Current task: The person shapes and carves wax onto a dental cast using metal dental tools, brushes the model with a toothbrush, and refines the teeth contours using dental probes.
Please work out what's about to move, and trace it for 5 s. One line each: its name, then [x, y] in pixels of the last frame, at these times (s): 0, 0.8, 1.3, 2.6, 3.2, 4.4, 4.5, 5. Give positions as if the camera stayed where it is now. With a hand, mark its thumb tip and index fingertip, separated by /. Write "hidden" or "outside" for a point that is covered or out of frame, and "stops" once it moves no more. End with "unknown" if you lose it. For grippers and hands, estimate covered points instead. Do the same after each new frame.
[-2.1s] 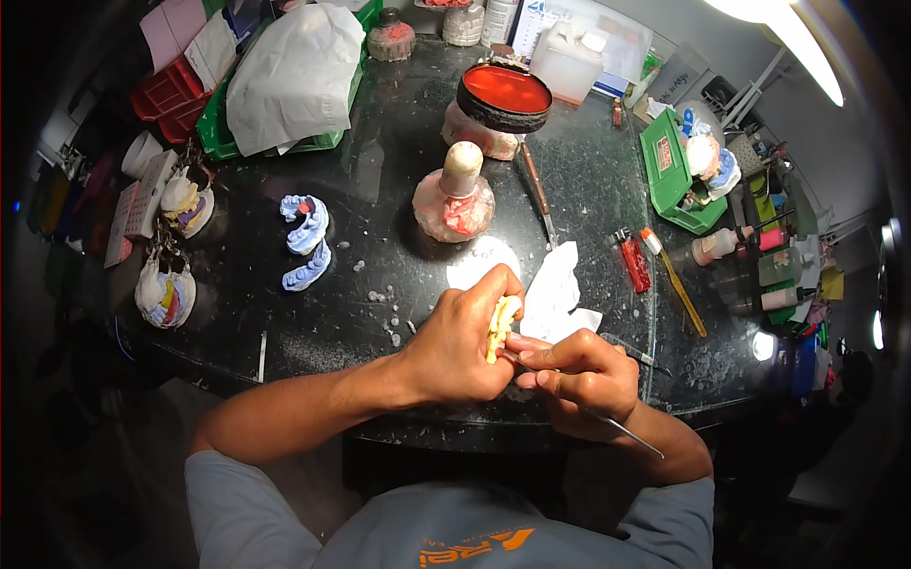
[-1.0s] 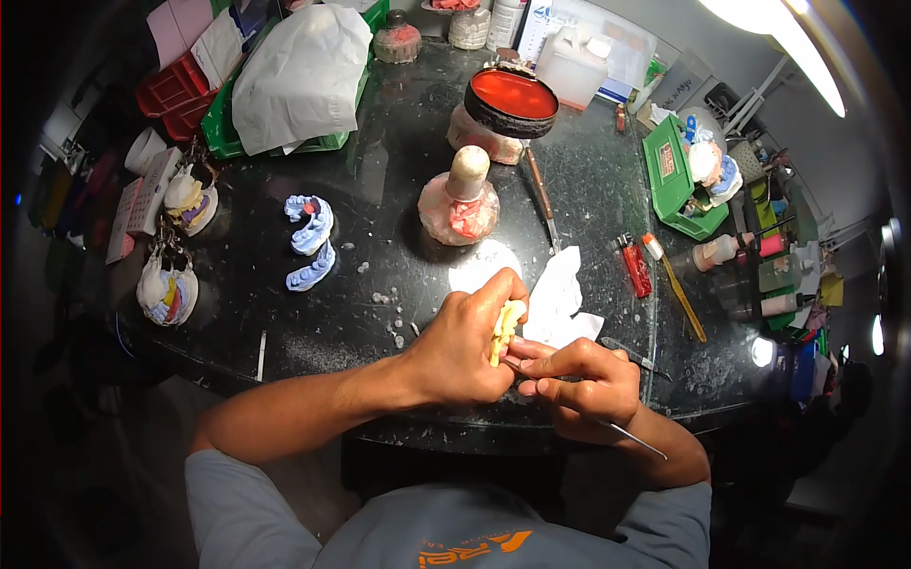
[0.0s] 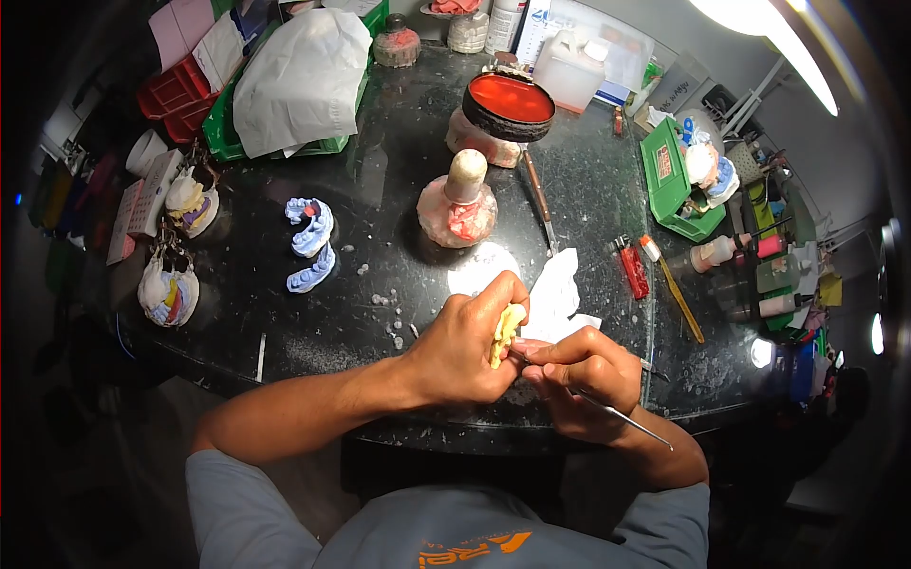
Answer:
yellow dental cast: [505, 334] [503, 330] [498, 316] [505, 331] [503, 333] [499, 331] [498, 328] [504, 335]
metal dental wax carver: [592, 400] [590, 405] [632, 398] [631, 369] [617, 375] [631, 369] [631, 372] [624, 358]
left hand: [524, 355]/[519, 314] [519, 353]/[517, 315] [550, 381]/[522, 308] [536, 356]/[547, 283] [525, 347]/[545, 277] [533, 351]/[538, 274] stops
right hand: [521, 370]/[544, 373] [520, 377]/[533, 381] [551, 373]/[582, 374] [567, 347]/[598, 338] [546, 352]/[572, 348] [565, 344]/[588, 339] [569, 352]/[589, 347] [552, 356]/[572, 344]

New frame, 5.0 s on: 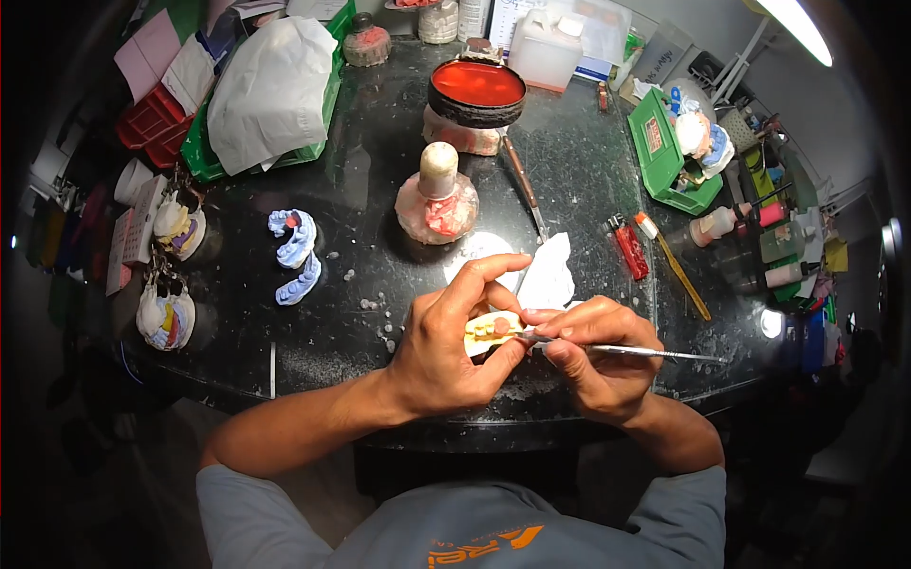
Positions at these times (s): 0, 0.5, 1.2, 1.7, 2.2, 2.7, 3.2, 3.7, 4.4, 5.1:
metal dental wax carver: [621, 349] [611, 384] [604, 388] [605, 390] [602, 390] [599, 392] [604, 383] [629, 366] [595, 393] [594, 392]
right hand: [543, 351]/[564, 337] [526, 374]/[554, 356] [523, 377]/[551, 360] [526, 379]/[553, 362] [523, 377]/[550, 363] [523, 374]/[547, 362] [531, 371]/[556, 355] [540, 371]/[573, 353] [518, 376]/[559, 372] [517, 372]/[557, 368]

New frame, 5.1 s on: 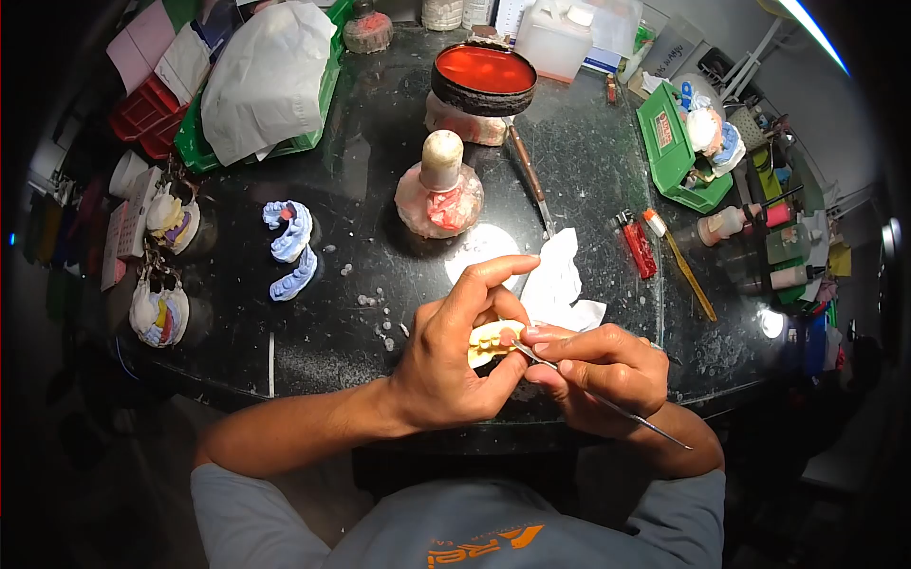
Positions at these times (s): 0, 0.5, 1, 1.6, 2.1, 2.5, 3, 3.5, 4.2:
yellow dental cast: [494, 340] [496, 338] [492, 329] [497, 346] [491, 354] [492, 358] [492, 360] [490, 355] [493, 346]
metal dental wax carver: [602, 398] [602, 393] [616, 393] [610, 351] [607, 313] [605, 317] [600, 318] [603, 319] [619, 345]
left hand: [517, 348]/[532, 258] [523, 345]/[526, 255] [515, 339]/[515, 245] [519, 355]/[522, 259] [499, 369]/[523, 256] [497, 373]/[532, 259] [497, 376]/[533, 260] [500, 374]/[529, 255] [511, 368]/[525, 256]
right hand: [523, 376]/[564, 372] [527, 370]/[560, 363] [532, 382]/[562, 366] [525, 350]/[548, 340] [525, 343]/[537, 338] [520, 353]/[534, 345] [519, 359]/[536, 349] [529, 348]/[539, 344] [535, 349]/[553, 344]

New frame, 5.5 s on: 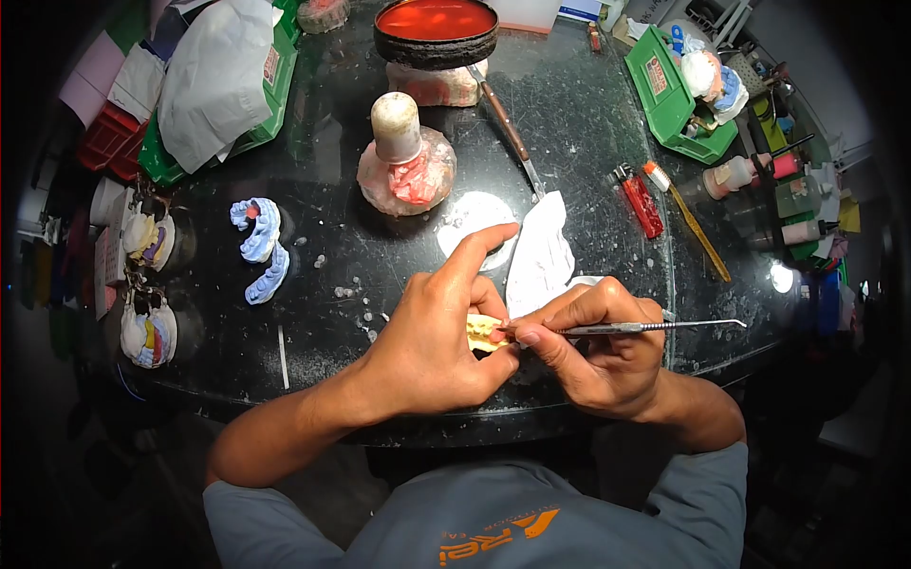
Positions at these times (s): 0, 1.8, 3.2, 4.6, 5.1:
metal dental wax carver: [619, 327] [619, 328] [620, 324] [618, 330] [664, 295]
right hand: [522, 332]/[541, 325] [520, 336]/[546, 329] [520, 335]/[553, 330] [518, 339]/[544, 333] [579, 301]/[602, 296]

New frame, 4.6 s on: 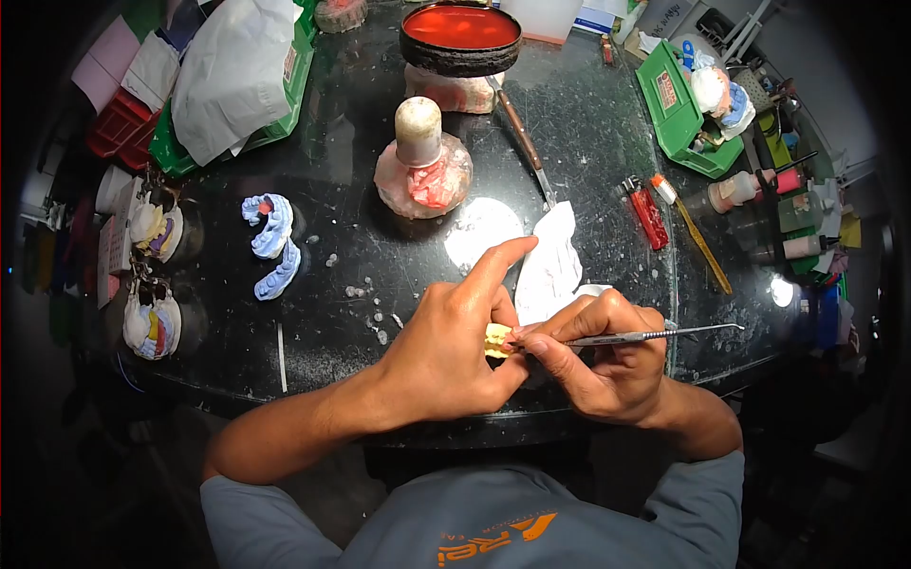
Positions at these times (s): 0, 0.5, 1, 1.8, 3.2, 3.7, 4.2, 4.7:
yellow dental cast: [498, 340] [505, 329] [491, 320] [510, 319] [533, 333] [514, 340] [490, 370] [473, 501]
metal dental wax carver: [625, 337] [670, 305] [652, 238] [585, 213] [597, 243] stops
left hand: [519, 350]/[532, 241] [547, 354]/[538, 233] [534, 330]/[522, 259] [543, 343]/[543, 302] [541, 336]/[545, 314] [525, 342]/[524, 318] [514, 337]/[497, 320] outside/[577, 473]
right hand: [528, 343]/[554, 338] [589, 307]/[611, 304] [608, 274]/[621, 245] [601, 268]/[612, 236] [688, 179]/[691, 182] [681, 180]/[685, 184] [721, 180]/[699, 173] outside/[508, 557]

